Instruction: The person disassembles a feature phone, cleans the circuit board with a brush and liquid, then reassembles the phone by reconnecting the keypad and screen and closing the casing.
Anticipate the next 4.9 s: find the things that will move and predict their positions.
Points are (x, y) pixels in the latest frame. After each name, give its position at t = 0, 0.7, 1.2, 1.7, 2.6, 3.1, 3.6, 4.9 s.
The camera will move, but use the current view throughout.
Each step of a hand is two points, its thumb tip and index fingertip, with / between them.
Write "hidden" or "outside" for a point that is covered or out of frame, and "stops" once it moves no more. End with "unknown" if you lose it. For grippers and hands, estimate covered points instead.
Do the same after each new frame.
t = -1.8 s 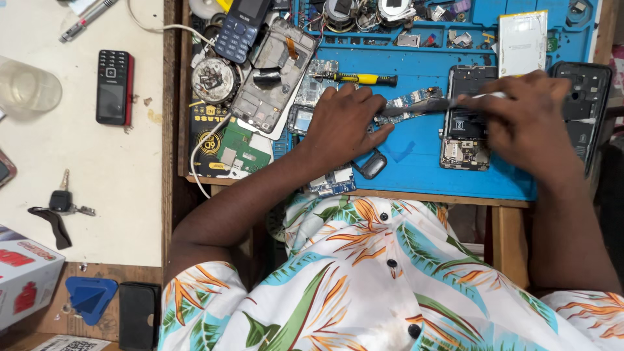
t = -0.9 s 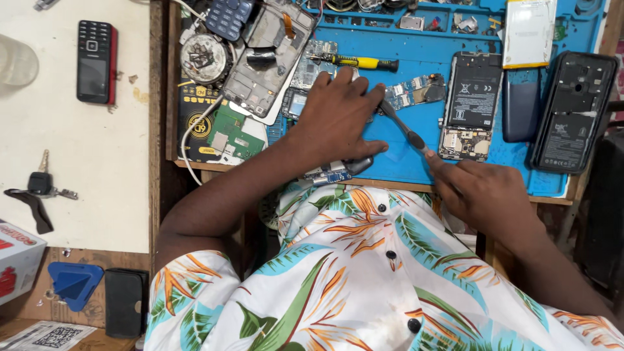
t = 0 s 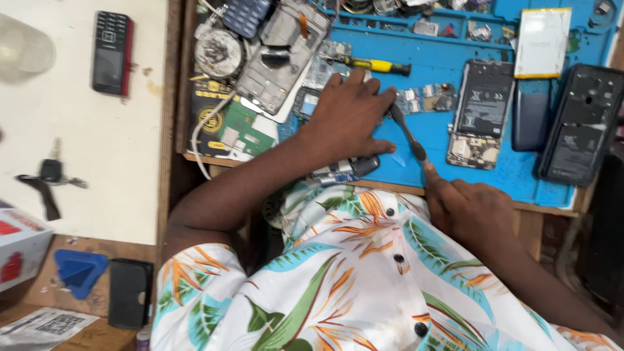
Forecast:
grey toothbrush: (419, 152) (417, 147) (423, 149) (455, 132) (441, 132) (502, 66) (454, 60) (452, 111)
clear spray bottle: (19, 49) (19, 49) (19, 49) (19, 49) (19, 49) (19, 49) hidden (354, 180)
narrow blue circuit board: (421, 99) (421, 100) (426, 93) (422, 93) (426, 94) (408, 105) stops
left hand: (387, 154)/(387, 97) (388, 152)/(386, 97) (390, 148)/(391, 88) (388, 147)/(390, 89) (390, 144)/(391, 88) (399, 140)/(389, 84) outside (384, 167)/(419, 58)
right hand: (436, 193)/(431, 171) (427, 192)/(427, 164) (432, 190)/(429, 163) (474, 170)/(475, 147) (461, 170)/(459, 146) (516, 110)/(501, 111) (445, 101)/(448, 102) (450, 125)/(454, 94)

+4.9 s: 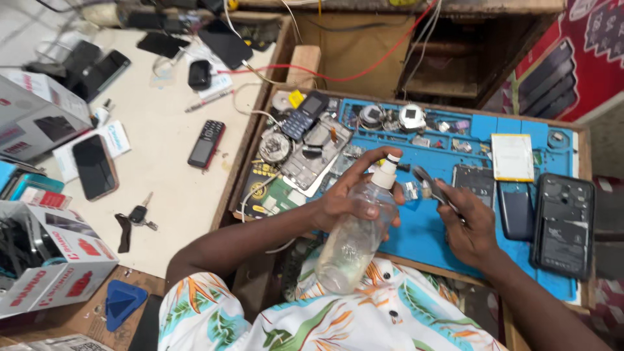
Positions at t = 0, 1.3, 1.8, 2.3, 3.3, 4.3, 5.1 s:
grey toothbrush: (441, 195) (425, 178) (427, 180) (428, 180) (428, 184) stops
clear spray bottle: (359, 229) (354, 223) (354, 224) (352, 225) (347, 227) (346, 228) (341, 230)
left hand: (378, 216)/(402, 151) (386, 206)/(389, 149) (383, 209)/(391, 154) (381, 212)/(394, 155) (380, 217)/(394, 158) stops
right hand: (441, 206)/(440, 182) (439, 196)/(430, 171) (437, 195)/(430, 173) (440, 193)/(432, 172) (439, 197)/(433, 176) stops

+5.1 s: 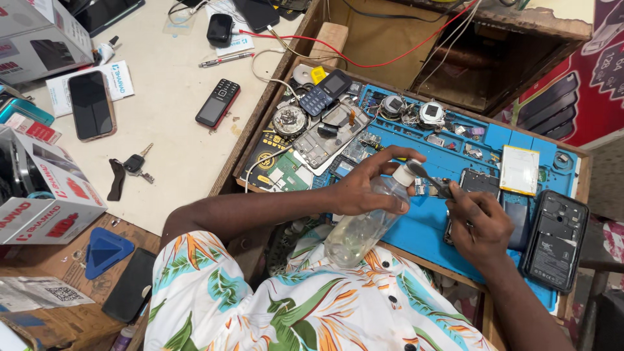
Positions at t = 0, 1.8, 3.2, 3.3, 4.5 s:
clear spray bottle: (367, 218) (171, 97) stops
left hand: (401, 212)/(422, 160) (291, 70)/(282, 47) (400, 207)/(397, 185) stops
right hand: (452, 205)/(453, 185) (449, 196)/(452, 176) (470, 224)/(454, 208) (474, 218)/(451, 202) (476, 207)/(454, 196)

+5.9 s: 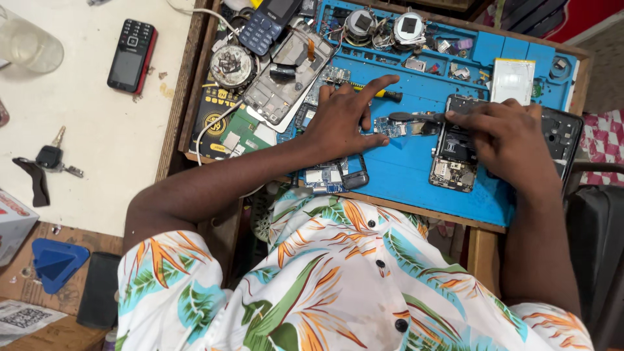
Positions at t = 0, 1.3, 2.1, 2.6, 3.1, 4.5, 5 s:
grey toothbrush: (441, 117) (444, 132) (449, 130) (438, 151) (416, 163) (415, 167) (415, 159)
left hand: (386, 144)/(396, 76) (384, 148)/(399, 97) (378, 145)/(393, 110) (379, 139)/(390, 116) stops
right hand: (470, 135)/(443, 116) (482, 145)/(459, 132) (482, 144)/(467, 136) (472, 166)/(448, 154) (427, 194)/(421, 169) (425, 199)/(419, 171) (427, 199)/(419, 168)

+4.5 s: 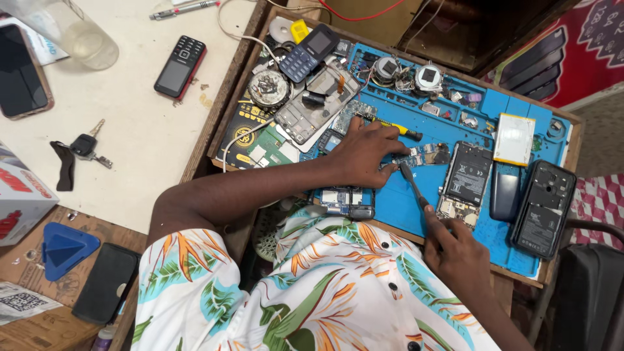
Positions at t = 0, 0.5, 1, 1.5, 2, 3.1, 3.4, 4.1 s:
grey toothbrush: (422, 202) (423, 195) (423, 192) (434, 194) (434, 192) (423, 190) (423, 196) (425, 190)
right hand: (430, 233)/(427, 205) (432, 234)/(426, 203) (432, 231)/(426, 201) (446, 219)/(440, 197) (442, 213)/(439, 190) (431, 226)/(427, 197) (428, 233)/(425, 201) (431, 226)/(427, 197)

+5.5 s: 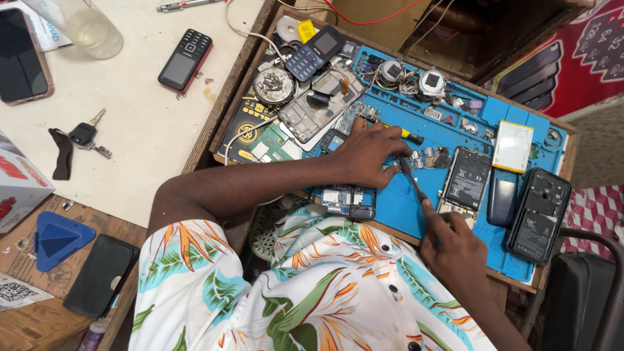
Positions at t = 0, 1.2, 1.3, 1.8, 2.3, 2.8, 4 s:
grey toothbrush: (422, 197) (421, 193) (423, 199) (420, 200) (419, 195) (419, 202) (439, 193)
right hand: (429, 234)/(425, 205) (427, 235)/(425, 204) (429, 234)/(427, 205) (428, 234)/(424, 206) (426, 231)/(422, 203) (420, 226)/(421, 206) (451, 215)/(448, 196)

